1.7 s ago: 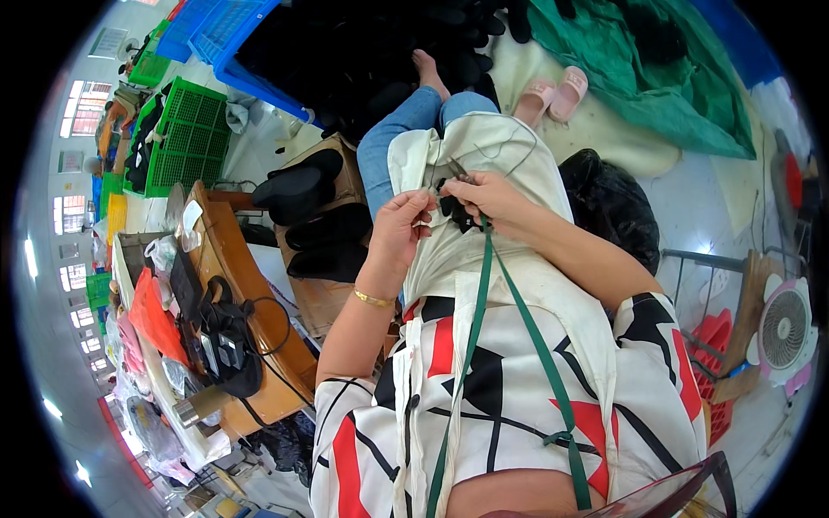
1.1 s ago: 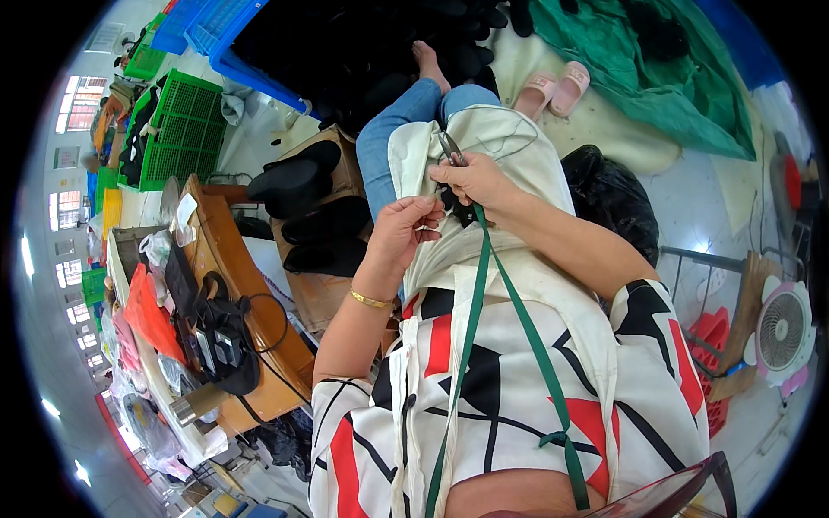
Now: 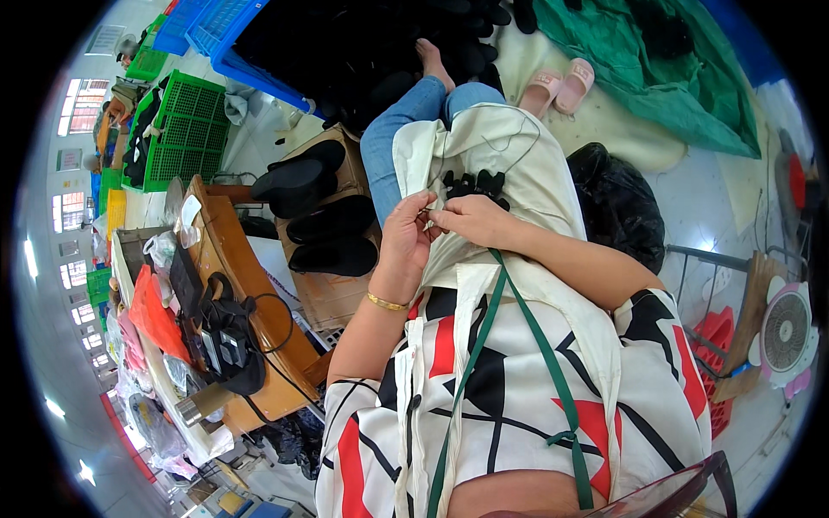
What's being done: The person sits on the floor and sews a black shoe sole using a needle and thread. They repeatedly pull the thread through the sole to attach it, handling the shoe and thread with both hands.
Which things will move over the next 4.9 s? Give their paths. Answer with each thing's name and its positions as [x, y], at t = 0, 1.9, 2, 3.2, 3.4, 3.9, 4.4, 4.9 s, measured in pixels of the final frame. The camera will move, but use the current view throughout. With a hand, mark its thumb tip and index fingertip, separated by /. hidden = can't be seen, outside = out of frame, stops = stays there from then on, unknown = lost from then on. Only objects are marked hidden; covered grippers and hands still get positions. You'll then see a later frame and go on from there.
needle with black thread: [430, 214] [442, 203] [441, 202] [444, 212] [443, 211] [440, 211] [566, 122] [559, 129]
left hand: [421, 196]/[427, 195] [435, 212]/[431, 199] [434, 211]/[431, 202] [439, 222]/[433, 229] [435, 221]/[424, 225] [430, 223]/[411, 216] [347, 210]/[337, 212] [368, 156]/[363, 152]
right hand: [434, 217]/[447, 227] [451, 205]/[456, 208] [451, 205]/[456, 209] [447, 203]/[457, 202] [447, 206]/[460, 206] [449, 201]/[459, 200] [601, 92]/[606, 98] [742, 117]/[738, 119]

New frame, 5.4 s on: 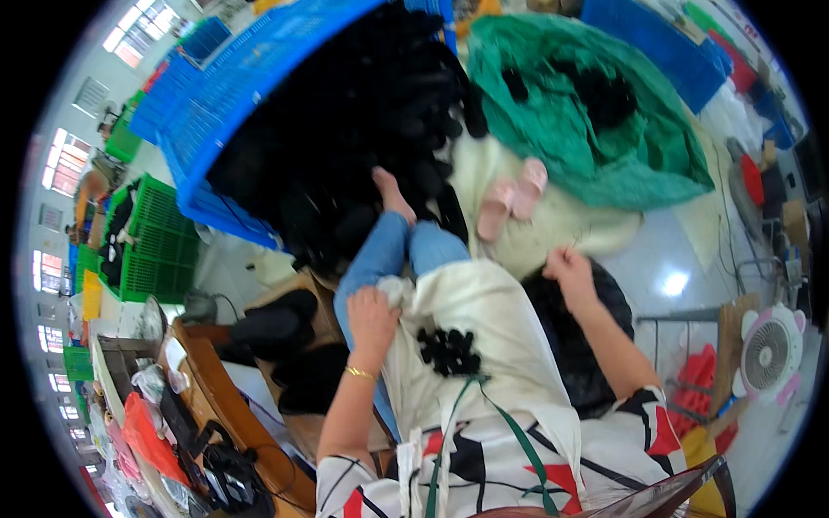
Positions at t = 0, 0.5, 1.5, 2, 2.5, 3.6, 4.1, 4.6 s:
small black bow: hidden hidden hidden hidden hidden hidden [388, 329] [415, 339]
needle with black thread: [554, 254] [470, 257] [655, 252] [583, 250] [501, 291] [478, 298] [447, 320] [454, 318]
left hand: [396, 308]/[384, 298] [344, 320]/[334, 323] [345, 321]/[350, 326] [370, 325]/[358, 327] [407, 340]/[400, 330] [359, 338]/[351, 332] [376, 326]/[371, 325] [395, 342]/[391, 336]
right hand: [550, 254]/[550, 258] [471, 265]/[475, 261] [673, 243]/[671, 249] [588, 246]/[583, 250] [501, 300]/[503, 291] [483, 307]/[480, 301] [451, 329]/[449, 323] [430, 327]/[432, 345]

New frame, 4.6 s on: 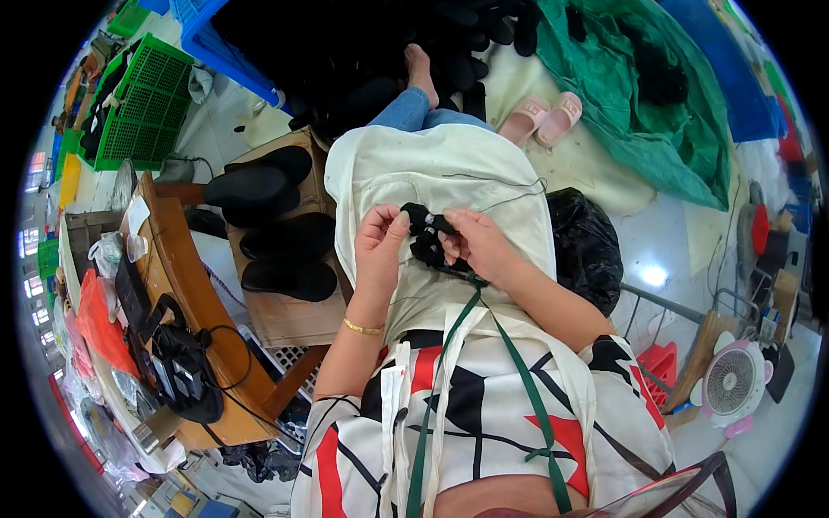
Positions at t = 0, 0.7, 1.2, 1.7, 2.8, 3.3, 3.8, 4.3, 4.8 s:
small black bow: [429, 220] [435, 234] [434, 229] [435, 242] [448, 288] [455, 300] [459, 301] [450, 284] [446, 284]
needle with black thread: [479, 207] [482, 211] [441, 215] [448, 225] [448, 280] [447, 286] [459, 289] [454, 268] [450, 278]
left hand: [404, 217]/[401, 210] [424, 249]/[422, 229] [424, 239]/[427, 234] [429, 251]/[433, 243] [426, 295]/[439, 282] [436, 304]/[445, 290] [451, 308]/[451, 293] [448, 296]/[447, 285] [441, 287]/[440, 278]
right hand: [449, 210]/[445, 232] [449, 215]/[449, 229] [441, 228]/[442, 231] [450, 237]/[452, 237] [472, 284]/[458, 281] [461, 294]/[454, 294] [473, 295]/[465, 294] [461, 280]/[452, 266] [460, 287]/[461, 280]

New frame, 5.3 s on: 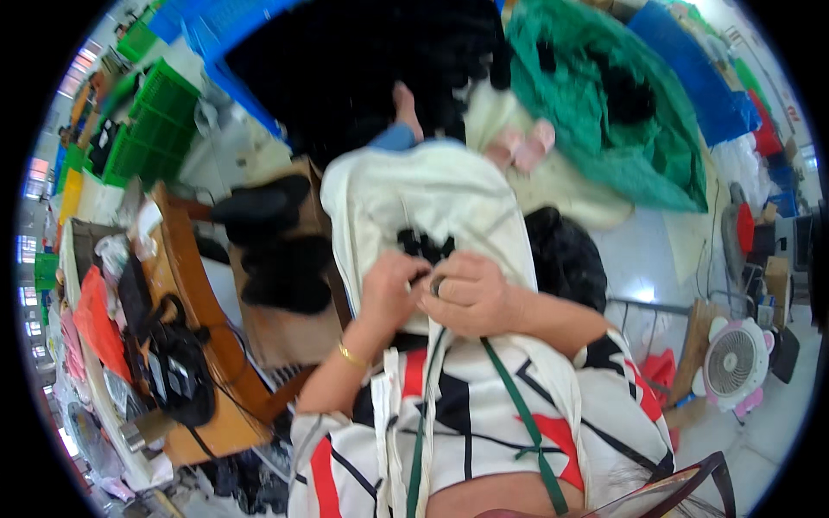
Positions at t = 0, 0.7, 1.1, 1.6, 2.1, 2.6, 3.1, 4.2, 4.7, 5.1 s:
black cloth shoe: [286, 290] [286, 290] [286, 290] [286, 290] [286, 290] [286, 290] [286, 290] [282, 293] [347, 255] [377, 247]
small black bow: [418, 277] [412, 276] [398, 251] [359, 240] [397, 268] [424, 297] [415, 283] [413, 253] [404, 242] hidden
needle with black thread: [421, 287] [422, 264] [453, 296] [546, 208] [468, 240] [423, 279] [422, 273] hidden [409, 233] [394, 255]
left hand: [424, 283]/[424, 271] [418, 277]/[418, 265] [397, 262]/[399, 246] [355, 250]/[353, 240] [409, 275]/[411, 271] [425, 306]/[427, 302] [420, 286]/[420, 285] [311, 292]/[297, 300] [338, 263]/[337, 261] [385, 252]/[385, 246]
right hand: [440, 302]/[432, 295] [430, 272]/[430, 264] [472, 300]/[472, 306] [750, 222]/[744, 227] [485, 256]/[479, 237] [428, 276]/[430, 270] [429, 269]/[434, 263] [414, 253]/[416, 258] [409, 243]/[405, 240] [401, 275]/[401, 267]

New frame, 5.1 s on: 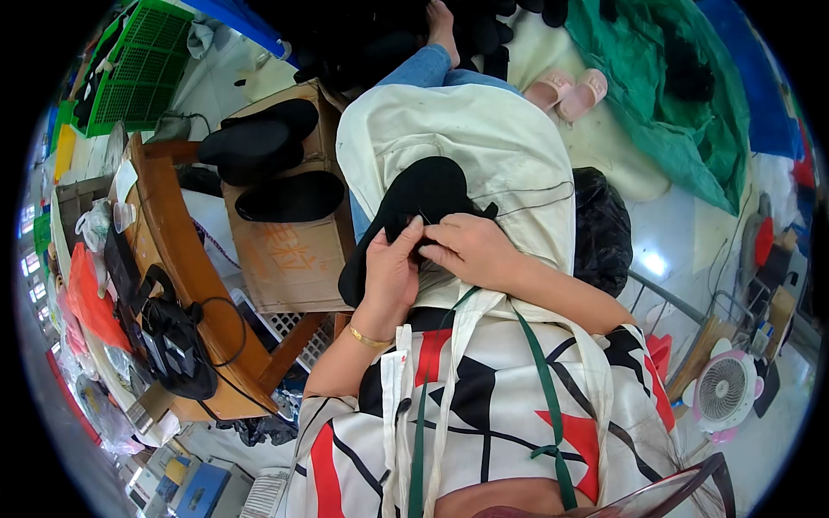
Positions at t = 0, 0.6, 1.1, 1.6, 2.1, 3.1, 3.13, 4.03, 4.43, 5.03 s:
black cloth shoe: [404, 218] [409, 212] [411, 214] [410, 213] [405, 214] [390, 225] [391, 223] [459, 183] [452, 184] [444, 176]
small black bow: hidden hidden hidden hidden hidden hidden hidden [453, 200] [437, 211] [443, 222]
needle with black thread: [424, 223] [435, 214] [437, 222] [437, 219] [431, 218] [431, 197] [450, 192] [731, 198] [700, 194] [463, 199]
left hand: [413, 220]/[413, 211] [422, 209]/[414, 198] [425, 218]/[419, 207] [418, 212]/[417, 202] [415, 211]/[416, 203] [437, 227]/[435, 219] [440, 222]/[436, 215] [476, 202]/[453, 194] [450, 219]/[440, 206] [439, 211]/[445, 214]
right hand: [430, 250]/[431, 238] [449, 225]/[447, 228] [444, 226]/[444, 231] [445, 229]/[443, 224] [437, 224]/[439, 219] [445, 194]/[448, 195] [462, 185]/[463, 185] [753, 194]/[752, 195] [707, 188]/[708, 184] [480, 213]/[473, 203]

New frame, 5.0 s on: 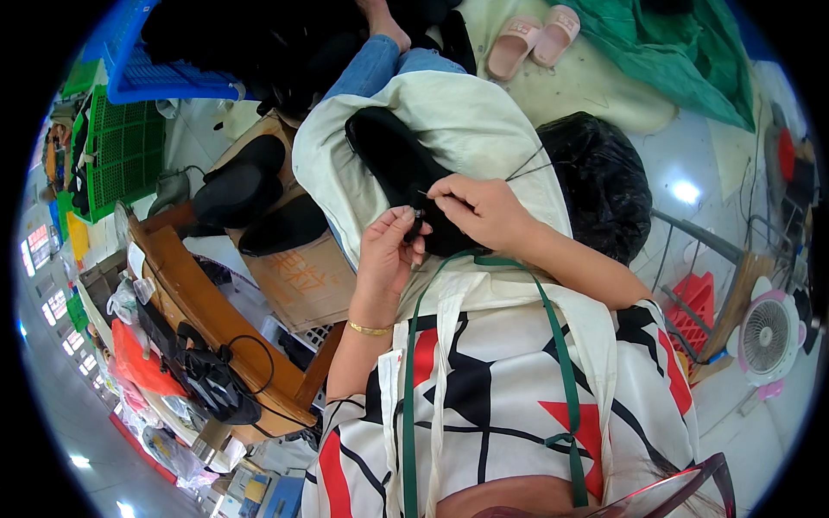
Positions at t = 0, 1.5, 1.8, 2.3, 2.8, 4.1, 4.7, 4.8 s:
black cloth shoe: [407, 174] [407, 174] [407, 174] [407, 174] [407, 174] [403, 190] stops
small black bow: [414, 221] [443, 216] [442, 218] [426, 220] [408, 237] [412, 255] [428, 249] [427, 250]
needle with black thread: [425, 194] [456, 219] [447, 224] [422, 208] [413, 225] [656, 92] [426, 234] [426, 235]
left hand: [407, 212]/[415, 212] [439, 222]/[439, 215] [441, 224]/[441, 218] [421, 224]/[421, 216] [423, 234]/[421, 228] [417, 255]/[413, 245] stops
right hand: [446, 204]/[437, 196] [458, 223]/[462, 225] [444, 231]/[438, 203] [430, 205]/[431, 201] [421, 231]/[424, 225] [669, 73]/[666, 64] [445, 234]/[438, 228] [446, 234]/[439, 228]

